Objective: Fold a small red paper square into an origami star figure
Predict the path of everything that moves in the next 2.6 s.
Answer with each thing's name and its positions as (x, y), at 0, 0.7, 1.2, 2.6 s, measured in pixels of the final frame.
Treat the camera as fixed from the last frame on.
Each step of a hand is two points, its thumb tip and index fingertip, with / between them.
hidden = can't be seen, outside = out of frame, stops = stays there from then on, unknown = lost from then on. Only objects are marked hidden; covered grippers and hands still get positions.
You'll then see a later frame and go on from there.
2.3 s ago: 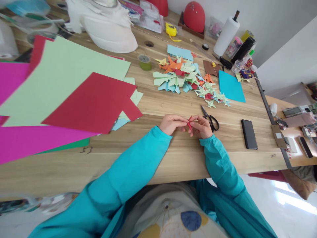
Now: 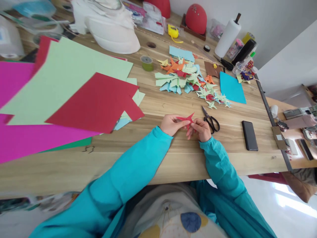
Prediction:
left hand: (192, 122)/(190, 119) (191, 123)/(191, 123) (191, 121)/(188, 125) (187, 116)/(184, 118)

